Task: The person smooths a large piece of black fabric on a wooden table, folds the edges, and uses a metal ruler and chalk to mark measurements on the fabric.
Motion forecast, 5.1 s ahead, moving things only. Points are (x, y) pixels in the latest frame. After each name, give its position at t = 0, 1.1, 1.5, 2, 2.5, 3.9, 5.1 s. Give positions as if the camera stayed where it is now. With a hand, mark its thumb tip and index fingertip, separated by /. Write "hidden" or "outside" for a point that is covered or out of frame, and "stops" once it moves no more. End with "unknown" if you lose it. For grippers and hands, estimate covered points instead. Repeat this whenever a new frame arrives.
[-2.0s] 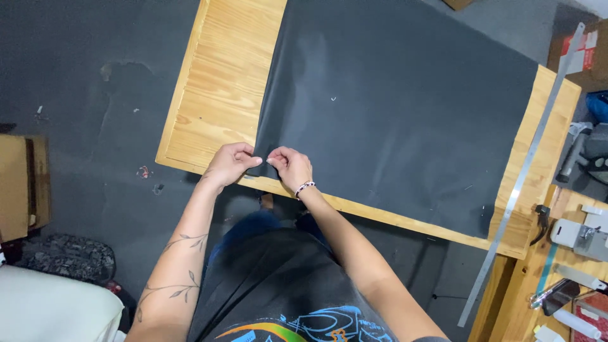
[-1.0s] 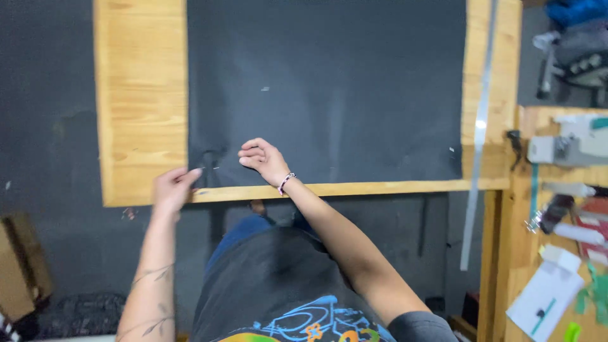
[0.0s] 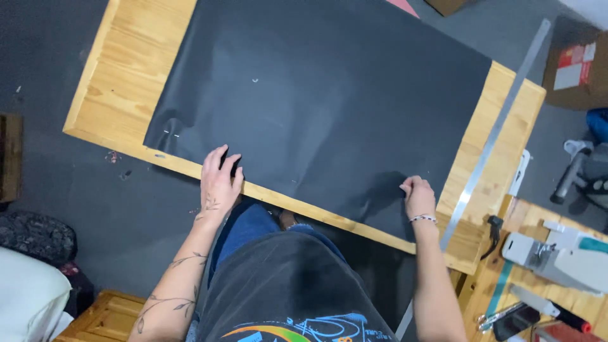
large black fabric sheet: (318, 106) (309, 106) (308, 107) (310, 105) (315, 95) (333, 90) (286, 71)
long metal ruler: (472, 181) (472, 181) (472, 181) (472, 181) (472, 181) (472, 181) (480, 168)
left hand: (238, 168)/(238, 156) (246, 167)/(232, 143) (253, 176)/(235, 148) (236, 183)/(219, 150) (266, 139)/(270, 112) (298, 122)/(277, 91) (270, 185)/(253, 157)
right hand: (401, 184)/(405, 186) (250, 150)/(250, 148) (246, 149)/(246, 148) (263, 153)/(270, 145) (343, 179)/(370, 173) (372, 200)/(395, 185) (427, 255)/(446, 263)

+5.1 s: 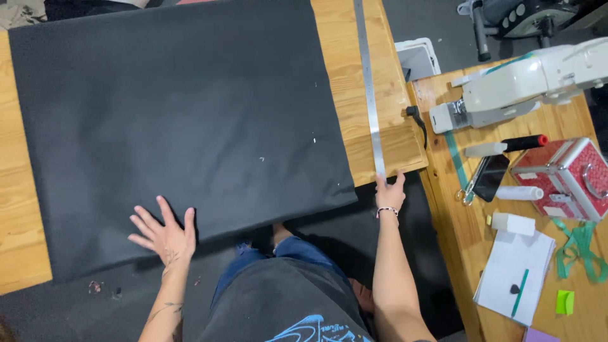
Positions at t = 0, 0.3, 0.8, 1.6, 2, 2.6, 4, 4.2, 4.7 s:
long metal ruler: (367, 76) (349, 66) (173, 196) (197, 199) (301, 187) (349, 175) (182, 193) (130, 205) (133, 218)
left hand: (191, 210)/(159, 198) (203, 213)/(185, 198) (168, 190)/(170, 180) (203, 198)/(207, 214) (309, 191)/(304, 200) (342, 182)/(337, 184) (166, 202)/(141, 194) (155, 213)/(130, 199) (121, 231)/(80, 221)
right hand: (377, 175)/(397, 170) (368, 173)/(373, 173) (250, 198)/(264, 187) (386, 183)/(388, 180) (467, 234)/(469, 233) (517, 282)/(530, 281) (354, 164)/(348, 161) (317, 177)/(313, 172) (290, 187)/(309, 171)

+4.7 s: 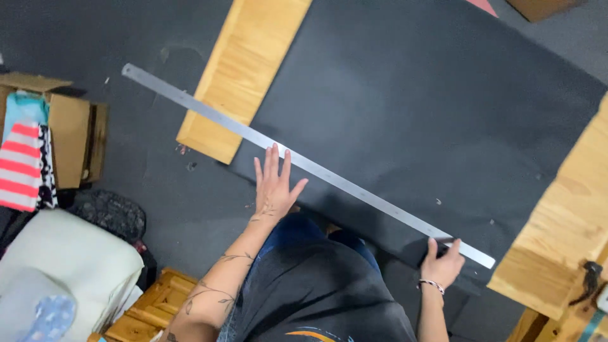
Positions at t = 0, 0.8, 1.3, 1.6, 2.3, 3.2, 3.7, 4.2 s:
long metal ruler: (306, 165) (285, 153) (281, 151) (276, 148) (277, 146) (271, 146) (271, 147) (337, 177)
left hand: (306, 179)/(289, 149) (292, 175)/(264, 143) (291, 176)/(264, 144) (290, 174)/(262, 143) (292, 173)/(264, 143) (289, 168)/(263, 138) (300, 175)/(275, 145) (308, 177)/(288, 146)

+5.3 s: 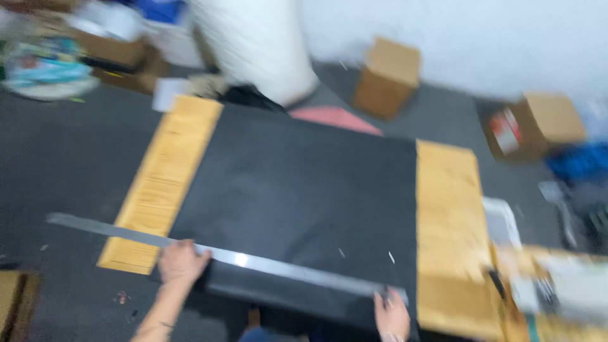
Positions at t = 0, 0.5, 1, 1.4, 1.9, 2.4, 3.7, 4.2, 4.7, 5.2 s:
long metal ruler: (226, 256) (210, 252) (196, 248) (213, 258) (212, 255) (230, 257) (194, 254) (213, 259) (207, 259) (207, 259)
small yellow chalk: hidden hidden (310, 259) (345, 296) hidden hidden hidden hidden (387, 315) (387, 315)

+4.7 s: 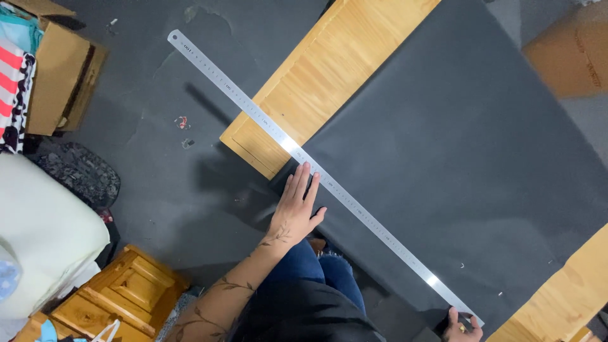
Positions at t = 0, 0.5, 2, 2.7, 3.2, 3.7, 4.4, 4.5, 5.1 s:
long metal ruler: (325, 179) (328, 180) (314, 167) (350, 192) (427, 265) (460, 292) (441, 275) (439, 275) (436, 272)
small yellow chalk: (462, 327) (462, 328) hidden hidden hidden outside (507, 340) (506, 339) (496, 341)
left hand: (325, 207)/(318, 174) (327, 207)/(321, 174) (325, 202)/(319, 169) (332, 189)/(326, 178) (465, 331)/(485, 327) (478, 340)/(500, 338) (466, 333)/(487, 328) stops
right hand: (455, 306)/(474, 317) (453, 308)/(471, 318) (456, 308)/(474, 318) (466, 320)/(469, 315) (469, 326)/(472, 315) outside (506, 340)/(509, 336) (505, 339)/(508, 335) (494, 340)/(504, 336)

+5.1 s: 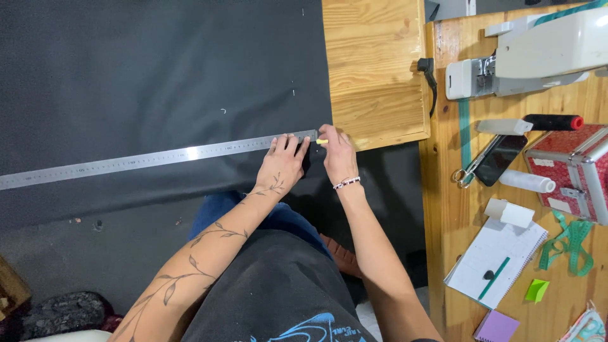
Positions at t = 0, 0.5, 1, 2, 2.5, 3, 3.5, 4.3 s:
large black fabric sheet: (161, 95) (161, 95) (161, 95) (136, 79) (149, 95) (148, 74) stops
long metal ruler: (131, 162) (105, 168) (47, 178) outside (44, 106) (61, 146) (59, 151) outside
left hand: (300, 165)/(307, 139) (227, 167)/(232, 148) (146, 168)/(139, 163) (133, 70)/(113, 23) (182, 165)/(150, 93) (171, 192)/(174, 142) (142, 151)/(136, 141) outside
right hand: (323, 141)/(321, 130) (337, 149)/(333, 138) (274, 143)/(283, 126) (255, 55)/(263, 26) (275, 101)/(284, 78) (269, 148)/(290, 107) (282, 137)/(290, 127) outside

